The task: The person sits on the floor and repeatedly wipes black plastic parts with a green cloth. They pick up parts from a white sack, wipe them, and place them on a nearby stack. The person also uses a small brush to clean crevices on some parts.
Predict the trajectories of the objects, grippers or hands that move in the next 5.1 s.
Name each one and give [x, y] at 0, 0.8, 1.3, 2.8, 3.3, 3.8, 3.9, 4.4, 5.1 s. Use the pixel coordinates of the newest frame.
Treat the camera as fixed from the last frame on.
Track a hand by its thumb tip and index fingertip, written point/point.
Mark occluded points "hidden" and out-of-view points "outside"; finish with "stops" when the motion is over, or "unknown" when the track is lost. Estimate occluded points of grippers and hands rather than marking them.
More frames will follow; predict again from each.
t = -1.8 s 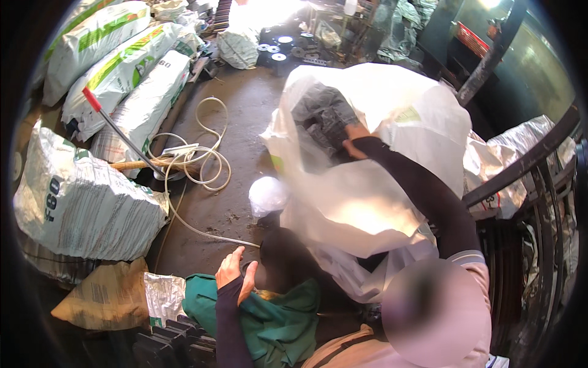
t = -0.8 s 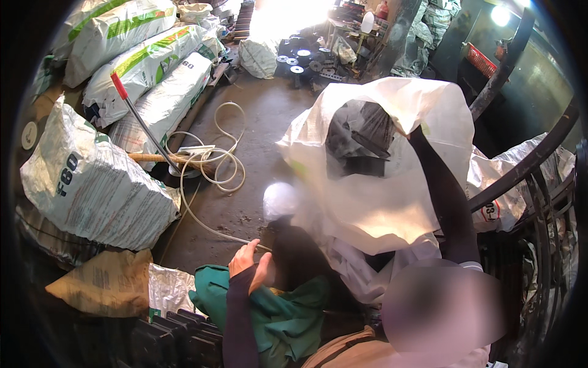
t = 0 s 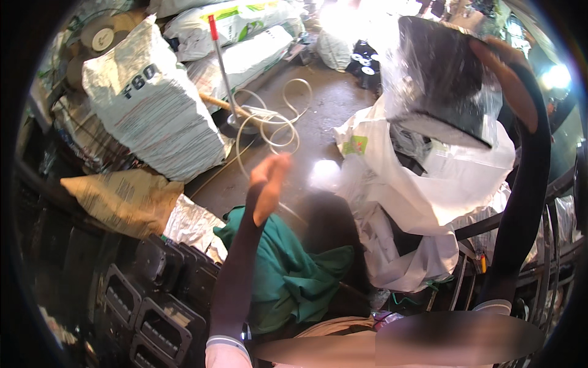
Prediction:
black plastic recessed handle: [441, 83] [231, 199] hidden hidden [252, 192] [252, 192] [252, 192] [252, 192] [270, 197]
clear plastic bag: [439, 87] [227, 189] [230, 205] [290, 164] [342, 175] [330, 182] [329, 176] hidden hidden
left hand: [283, 159]/[289, 158] [211, 195]/[213, 197] [231, 208]/[231, 209] [276, 158]/[275, 157] [328, 179]/[320, 180] [326, 180]/[326, 187] [326, 183]/[325, 191] [267, 200]/[249, 185] [274, 210]/[251, 201]
right hand: [475, 44]/[476, 44] [234, 182]/[237, 177] [246, 216]/[243, 203] [299, 158]/[297, 156] [349, 174]/[355, 169] [322, 187]/[323, 185] [322, 184]/[323, 182] [334, 174]/[340, 170] [275, 197]/[275, 204]

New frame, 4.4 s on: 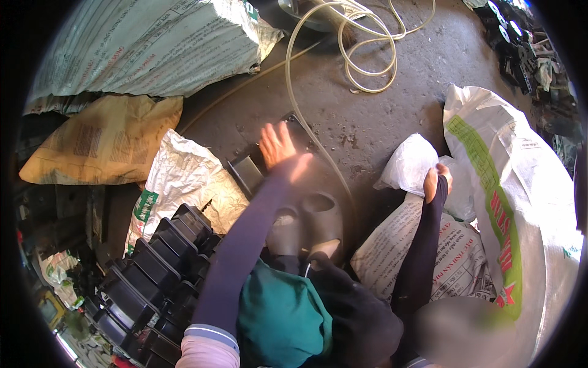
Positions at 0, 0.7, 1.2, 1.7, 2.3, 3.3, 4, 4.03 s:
black plastic recessed handle: [292, 136] [318, 171] [320, 179] [315, 182] [329, 170] [343, 158] [317, 187] [315, 186]
black plastic recessed handle: [248, 173] [248, 173] [248, 173] [209, 183] [241, 151] [287, 173] [280, 183] [279, 183]
left hand: [312, 157]/[289, 123] [317, 200]/[284, 163] [252, 177]/[251, 183] [204, 196]/[212, 186] [221, 151]/[236, 150] [292, 198]/[290, 195] [306, 211]/[289, 168] [305, 210]/[288, 167]
right hand: [429, 167]/[438, 163] [327, 184]/[322, 187] [331, 183]/[333, 183] [325, 183]/[331, 186] [342, 169]/[345, 177] [360, 160]/[358, 162] [324, 179]/[317, 180] [323, 181]/[317, 181]

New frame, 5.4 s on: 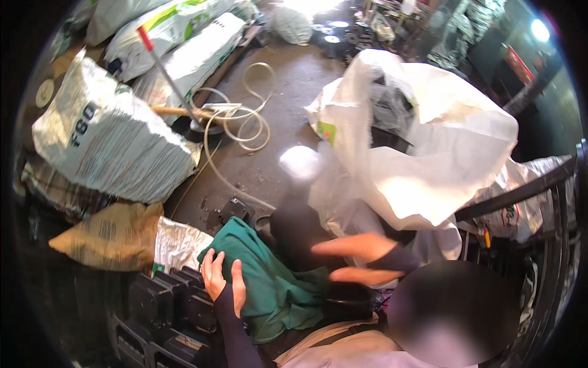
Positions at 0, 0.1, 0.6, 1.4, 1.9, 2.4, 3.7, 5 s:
large white woven sack with green stripe: [413, 143] [413, 143] [399, 142] [422, 132] [422, 132] [422, 132] [400, 144] [406, 134]
black plastic recessed handle: hidden hidden hidden [245, 103] [214, 186] [234, 215] [227, 209] [227, 209]
left hand: [239, 263]/[223, 254] [249, 257]/[234, 245] [266, 231]/[256, 222] [215, 188]/[227, 175] [199, 189]/[213, 187] [226, 222]/[231, 225] [264, 224]/[255, 204] [349, 150]/[319, 101]
right hand: [338, 263]/[329, 236] [389, 207]/[382, 192] [388, 138]/[390, 137] [287, 85]/[281, 91] [222, 197]/[213, 191] [247, 196]/[245, 184] [340, 140]/[343, 130] [481, 115]/[483, 88]

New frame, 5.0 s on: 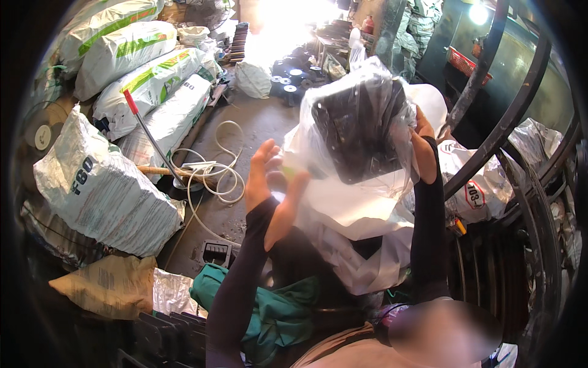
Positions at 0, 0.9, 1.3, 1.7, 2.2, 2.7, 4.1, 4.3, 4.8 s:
black plastic recessed handle: [360, 129] [203, 178] [211, 202] [207, 225] [195, 246] [211, 250] [210, 231] stops
clear plastic bag: [356, 120] [206, 168] [215, 194] [253, 177] [272, 188] [273, 189] [276, 215] [275, 217] [278, 221]
left hand: [293, 177]/[268, 147] [197, 204]/[201, 202] [199, 213]/[202, 216] [196, 235]/[193, 244] [189, 259]/[190, 264] [230, 266]/[229, 267] [246, 218]/[244, 212] [259, 217]/[251, 214] [271, 216]/[273, 217]
right hand: [399, 122]/[400, 100] [231, 171]/[236, 152] [231, 185]/[226, 185] [265, 165]/[266, 164] [278, 185]/[280, 179] [277, 191]/[280, 184] [286, 219]/[284, 218] [282, 225]/[281, 223] [277, 216]/[276, 217]

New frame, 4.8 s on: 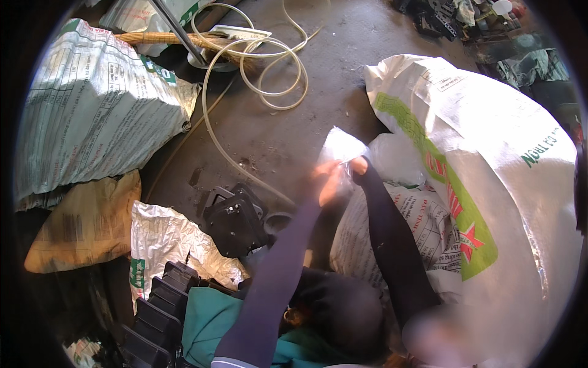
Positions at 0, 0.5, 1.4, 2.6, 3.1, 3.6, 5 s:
black plastic recessed handle: [236, 224] [236, 224] [209, 255] outside outside outside outside
small stuffed white plastic bag: [342, 150] [359, 152] [359, 260] [359, 260] [359, 260] [359, 260] [326, 160]
yellow air blow gun: [291, 316] hidden hidden outside outside [262, 353] [311, 319]
left hand: [338, 166]/[339, 164] [345, 190]/[345, 181] [247, 204]/[196, 199] [135, 303]/[140, 230] [138, 304]/[126, 238] [151, 293]/[152, 232] [131, 304]/[143, 253]
right hand: [342, 159]/[338, 156] [350, 155]/[353, 153] [310, 274]/[312, 259] outside/[326, 360] [272, 356]/[290, 336] [252, 340]/[278, 314] [308, 157]/[314, 155]

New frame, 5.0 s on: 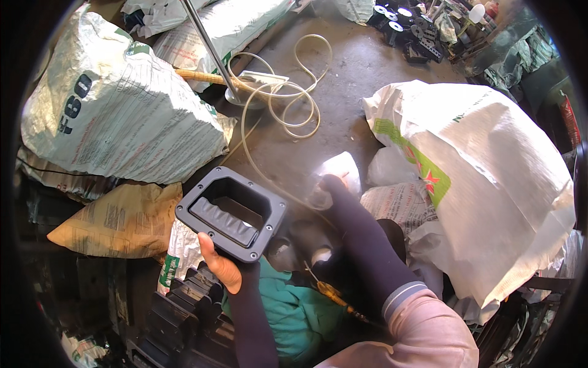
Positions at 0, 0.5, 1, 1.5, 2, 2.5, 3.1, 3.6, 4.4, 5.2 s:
black plastic recessed handle: [231, 213] [238, 213] [237, 204] [234, 194] [244, 172] [245, 184] [237, 181] [233, 178] [265, 197] [319, 222]
small stuffed white plastic bag: [338, 175] [351, 138] [356, 151] stops
yellow air blow gun: [331, 293] [331, 293] [331, 293] [327, 284] [310, 270] [298, 247] [312, 256] [302, 270] [348, 268] [338, 317]
left hand: [196, 235]/[212, 205] [200, 236]/[215, 203] [197, 224]/[218, 199] [216, 208]/[225, 192] [235, 192]/[220, 179] [249, 200]/[208, 185] [233, 194]/[206, 181] [219, 191]/[234, 185] [259, 210]/[255, 182] [267, 247]/[248, 229]
right hand: [324, 175]/[328, 174] [361, 142]/[363, 138] [307, 213]/[315, 206] [320, 289]/[327, 274] [308, 269]/[322, 251] [298, 252]/[305, 229] [308, 249]/[318, 230] [301, 272]/[315, 257] [346, 257]/[355, 240] [354, 237]/[352, 239]

